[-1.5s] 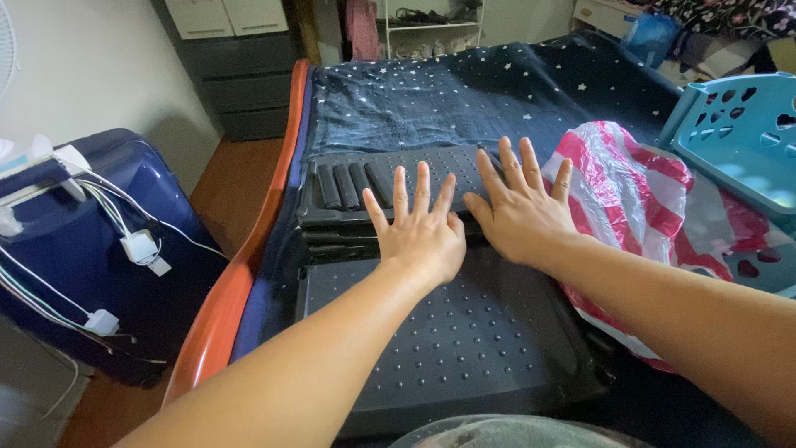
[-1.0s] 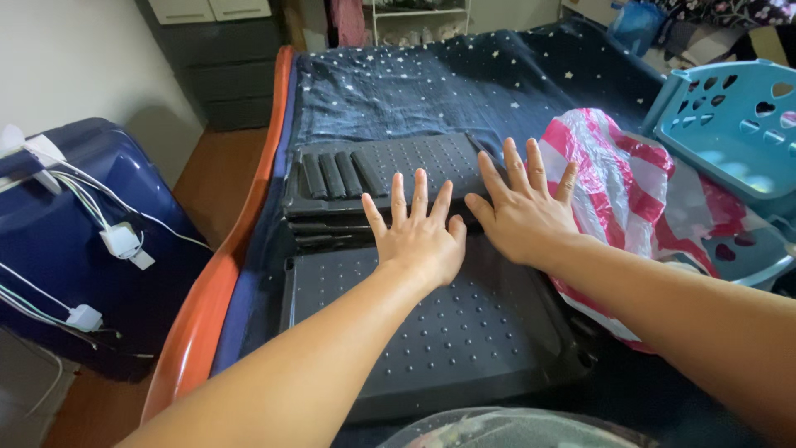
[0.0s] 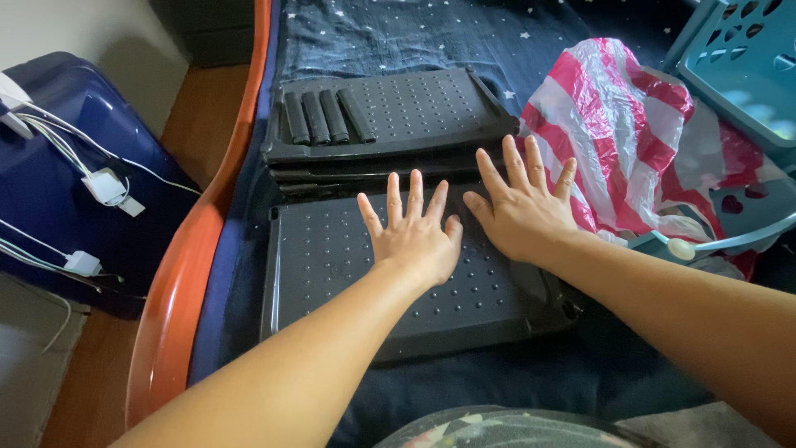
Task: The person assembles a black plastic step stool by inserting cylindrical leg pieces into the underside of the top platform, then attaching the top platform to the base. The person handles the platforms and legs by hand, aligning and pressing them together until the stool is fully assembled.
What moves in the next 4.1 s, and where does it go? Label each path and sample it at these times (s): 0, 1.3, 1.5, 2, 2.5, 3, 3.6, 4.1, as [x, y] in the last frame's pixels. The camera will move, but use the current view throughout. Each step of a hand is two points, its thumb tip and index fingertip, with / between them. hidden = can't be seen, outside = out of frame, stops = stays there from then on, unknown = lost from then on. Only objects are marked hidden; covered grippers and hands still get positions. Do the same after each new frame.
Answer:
black plastic platform: [410, 276] [410, 276] [410, 276] [410, 276] [405, 211] [408, 181] [382, 194] [388, 208]
short black tube leg: hidden hidden hidden hidden hidden [492, 306] [505, 313] [527, 244]
left hand: [452, 218]/[441, 181] [420, 275]/[415, 224] [368, 320]/[357, 286] [360, 364]/[347, 309] [354, 308]/[364, 276] [364, 147]/[350, 137] [362, 146]/[349, 125] [353, 147]/[343, 131]
right hand: [468, 200]/[486, 150] [506, 228]/[503, 179] [561, 272]/[555, 259] [551, 305]/[559, 297] [586, 239]/[589, 256] [573, 287]/[560, 287] [508, 329]/[489, 300] [510, 262]/[529, 244]

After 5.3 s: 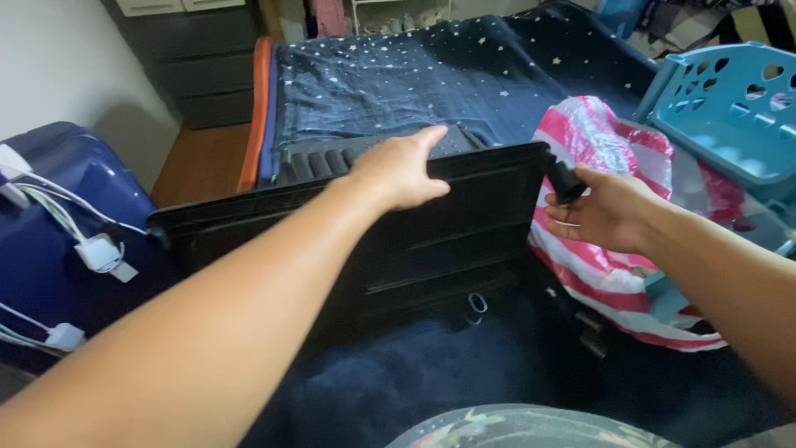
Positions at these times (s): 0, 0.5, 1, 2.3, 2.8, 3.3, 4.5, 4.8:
black plastic platform: [373, 249] [364, 243] [368, 231] [372, 232] [385, 237] stops
short black tube leg: [565, 182] [561, 174] [558, 176] [542, 172] [554, 176] [555, 166] [593, 75] [609, 84]
short black tube leg: [595, 343] [595, 343] [595, 343] [595, 343] [578, 339] [561, 300] [585, 258] [590, 263]
left hand: [440, 189]/[440, 122] [519, 190]/[491, 148] [538, 185]/[504, 154] [396, 181]/[392, 159] [252, 211]/[235, 194] [240, 200]/[209, 204] [163, 217]/[140, 231] [159, 201]/[143, 215]
right hand: [576, 166]/[557, 186] [569, 152]/[550, 178] [575, 145]/[548, 154] [589, 285]/[584, 291] [568, 356]/[577, 324] [571, 309]/[562, 304] [589, 289]/[587, 258] [589, 270]/[585, 259]

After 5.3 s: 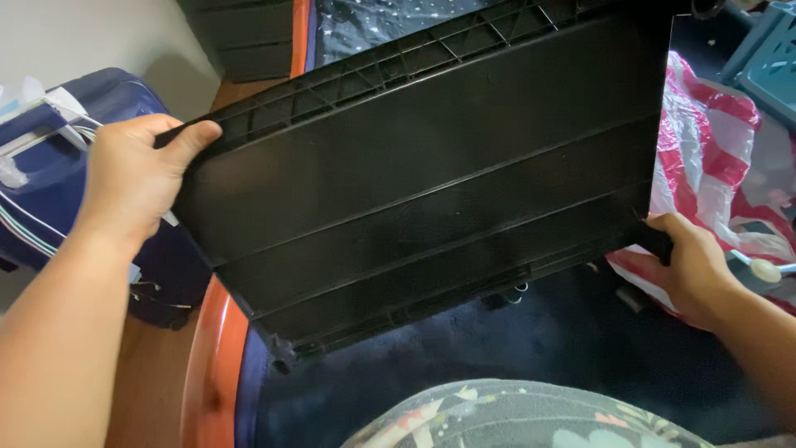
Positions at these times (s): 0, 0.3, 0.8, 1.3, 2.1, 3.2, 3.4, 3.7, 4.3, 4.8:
black plastic platform: [429, 193] [448, 188] [450, 204] [433, 160] [429, 187] [435, 208] [435, 205] [442, 206] stops
short black tube leg: [703, 6] [684, 11] [639, 38] [594, 44] [538, 71] [538, 91] [544, 86] [550, 88] stops
short black tube leg: [507, 295] [507, 295] [507, 295] [507, 295] [506, 309] [293, 159] [291, 156] [295, 158] [331, 179] [315, 166]
short black tube leg: [652, 240] [658, 240] [643, 252] [561, 195] [563, 199] hidden hidden hidden hidden hidden
left hand: [221, 128]/[207, 142] [258, 126]/[239, 135] [284, 135]/[263, 148] [314, 107]/[289, 115] [295, 128]/[301, 112] [288, 135]/[321, 115] [262, 118]/[320, 115] [280, 122]/[320, 115] [289, 140]/[318, 121] [288, 140]/[318, 119]
right hand: [624, 247]/[632, 233] [671, 203]/[654, 210] [651, 222]/[643, 233] [536, 274]/[537, 245] [510, 312]/[510, 306] [293, 170]/[327, 153] [294, 169]/[328, 148] [291, 172]/[325, 162] [353, 173]/[345, 153] [318, 168]/[342, 175]

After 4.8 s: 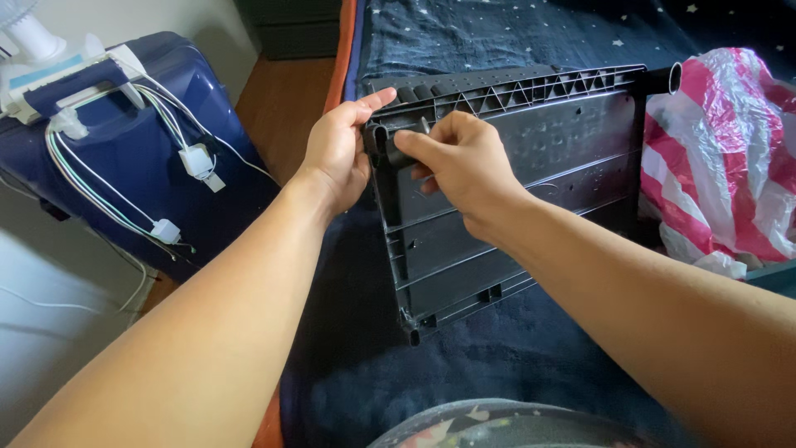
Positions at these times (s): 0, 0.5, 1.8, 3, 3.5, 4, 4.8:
black plastic platform: [516, 197] [516, 194] [517, 190] [480, 188] [480, 176] [474, 169] [482, 163]
short black tube leg: [410, 137] [403, 137] [380, 127] [331, 139] [362, 99] [376, 87] hidden
short black tube leg: hidden hidden hidden [646, 295] [433, 271] [396, 255] [405, 244]
left hand: [366, 110]/[394, 91] [366, 105]/[395, 86] [375, 91]/[397, 100] [325, 165]/[317, 186] [382, 217]/[388, 216] [391, 204]/[400, 200] [400, 193]/[410, 190]
right hand: [405, 140]/[426, 151] [386, 154]/[413, 134] [364, 155]/[393, 109] [627, 307]/[654, 288] [436, 267]/[427, 274] [389, 266]/[412, 264] [388, 267]/[421, 245]

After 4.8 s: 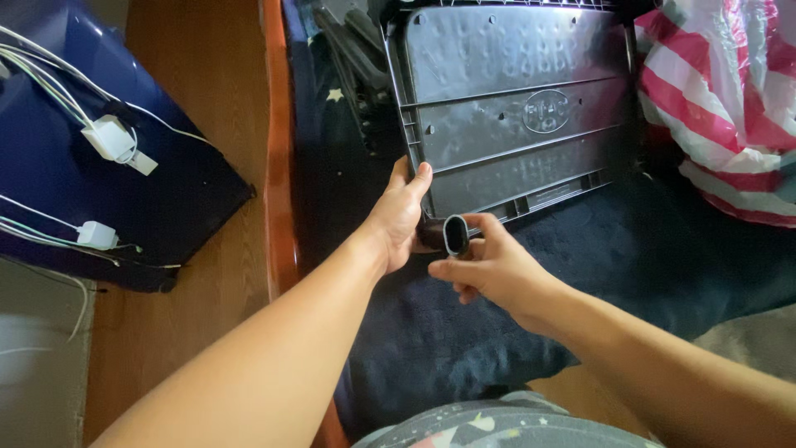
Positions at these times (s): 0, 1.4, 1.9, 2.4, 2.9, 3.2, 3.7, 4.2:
black plastic platform: [522, 115] [495, 131] [494, 139] [493, 127] [462, 146] [461, 161] [466, 156] [481, 145]
short black tube leg: hidden [623, 7] [622, 8] outside [621, 16] [602, 41] [595, 32] [595, 32]
short black tube leg: hidden [351, 48] [346, 73] [335, 67] [302, 61] [348, 74] [312, 73] [312, 73]
short black tube leg: hidden [658, 165] [657, 162] [630, 178] [613, 187] [625, 202] [602, 205] [614, 194]
short black tube leg: [448, 234] [454, 252] [493, 282] [554, 233] stops
left hand: [424, 166]/[427, 156] [403, 215]/[393, 192] [386, 170]/[372, 163] [448, 177]/[434, 124] [312, 159]/[310, 185] [401, 167]/[376, 134] [572, 234]/[587, 201] [569, 211]/[571, 166]
right hand: [432, 265]/[457, 227] [440, 268]/[459, 239] [480, 302]/[486, 274] [575, 214]/[583, 203] [613, 195]/[620, 178] [612, 179]/[617, 197] [594, 211]/[610, 206] [599, 202]/[612, 214]

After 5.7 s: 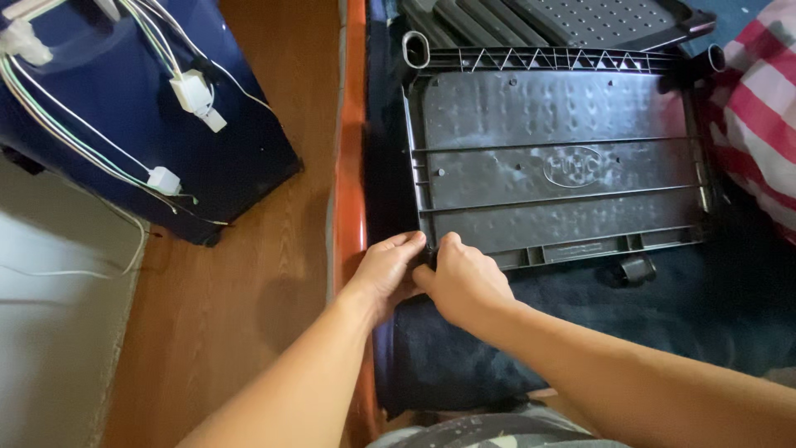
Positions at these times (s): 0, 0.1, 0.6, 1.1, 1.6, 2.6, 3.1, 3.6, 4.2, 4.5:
black plastic platform: [560, 162] [566, 162] [570, 163] [563, 169] [540, 168] [561, 172] [570, 170] [575, 159] [571, 169] [567, 161]
short black tube leg: [708, 61] [708, 61] [712, 60] [700, 74] [689, 93] [689, 93] [689, 93] [687, 78] [682, 92] [683, 84]
short black tube leg: [417, 51] [417, 51] [411, 67] [409, 76] [402, 71] [402, 71] [402, 71] [409, 74] [399, 73] [408, 70]
short black tube leg: [429, 258] [432, 258] [434, 256] [433, 271] [423, 265] [404, 253] [404, 253] [414, 254] [395, 258] [403, 253]
short black tube leg: [636, 270] [636, 270] [636, 270] [633, 279] [631, 287] [714, 249] [713, 253] [708, 241] [706, 254] [697, 241]
left hand: [424, 231]/[437, 237] [425, 234]/[437, 237] [422, 240]/[438, 248] [444, 222]/[413, 239] [398, 211]/[389, 243] [594, 263]/[628, 235] [595, 263]/[635, 224] [622, 264]/[626, 194] [529, 206]/[511, 144] [514, 252]/[526, 198]
right hand: [421, 271]/[452, 262] [422, 273]/[453, 262] [421, 272]/[447, 260] [582, 261]/[582, 251] [618, 299]/[629, 272] [689, 259]/[696, 256] [697, 224]/[678, 244] [698, 206]/[683, 227] [674, 237]/[680, 235] [683, 250]/[687, 245]

